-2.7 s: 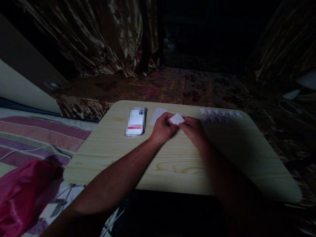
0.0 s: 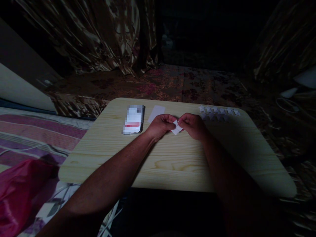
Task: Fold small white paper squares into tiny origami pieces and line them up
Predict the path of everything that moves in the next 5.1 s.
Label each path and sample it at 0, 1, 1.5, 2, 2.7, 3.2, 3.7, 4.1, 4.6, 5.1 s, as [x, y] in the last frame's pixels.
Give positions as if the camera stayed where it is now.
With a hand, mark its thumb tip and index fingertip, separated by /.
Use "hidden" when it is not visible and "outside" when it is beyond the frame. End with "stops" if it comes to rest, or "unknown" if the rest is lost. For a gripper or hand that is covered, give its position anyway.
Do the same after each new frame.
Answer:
left hand: [177, 128]/[176, 122] [178, 128]/[176, 123] [178, 128]/[177, 123] [178, 128]/[176, 123] [178, 125]/[176, 124] [178, 123]/[176, 126] [176, 120]/[175, 123] [174, 117]/[173, 121] stops

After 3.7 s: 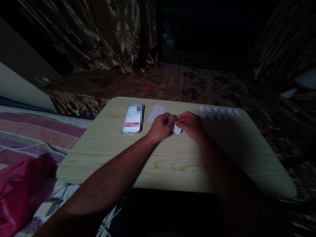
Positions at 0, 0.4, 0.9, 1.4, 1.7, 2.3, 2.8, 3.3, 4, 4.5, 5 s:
small folded white paper: [177, 128] [176, 125] [177, 125] [177, 125] [177, 125] [177, 125] [177, 123] stops
left hand: [177, 119]/[175, 123] [174, 117]/[173, 121] [174, 117]/[173, 121] [174, 117]/[174, 121] [174, 117]/[174, 121] [174, 117]/[173, 120] [173, 116]/[172, 119] stops

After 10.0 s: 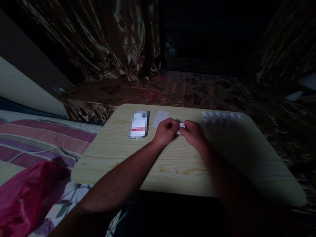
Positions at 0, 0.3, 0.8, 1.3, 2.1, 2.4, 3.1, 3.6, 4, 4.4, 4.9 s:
left hand: [179, 125]/[178, 127] [179, 125]/[177, 127] [179, 125]/[178, 127] [179, 125]/[177, 127] [180, 125]/[178, 128] [180, 126]/[178, 128] [181, 127]/[179, 129] [179, 125]/[178, 127] [178, 124]/[177, 126] [176, 122]/[175, 124] [178, 121]/[178, 120]

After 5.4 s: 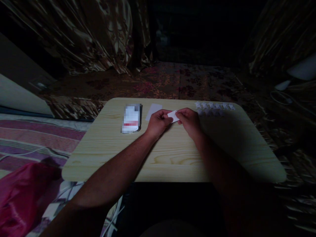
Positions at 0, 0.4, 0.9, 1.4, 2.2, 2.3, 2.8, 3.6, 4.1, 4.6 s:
right hand: [176, 112]/[177, 114] [177, 114]/[177, 114] [176, 116]/[175, 116] [176, 117]/[173, 118] [175, 119]/[173, 119] [175, 120]/[172, 119] [172, 118]/[174, 114] [173, 118]/[174, 116] [173, 118]/[174, 117] [173, 118]/[175, 114]

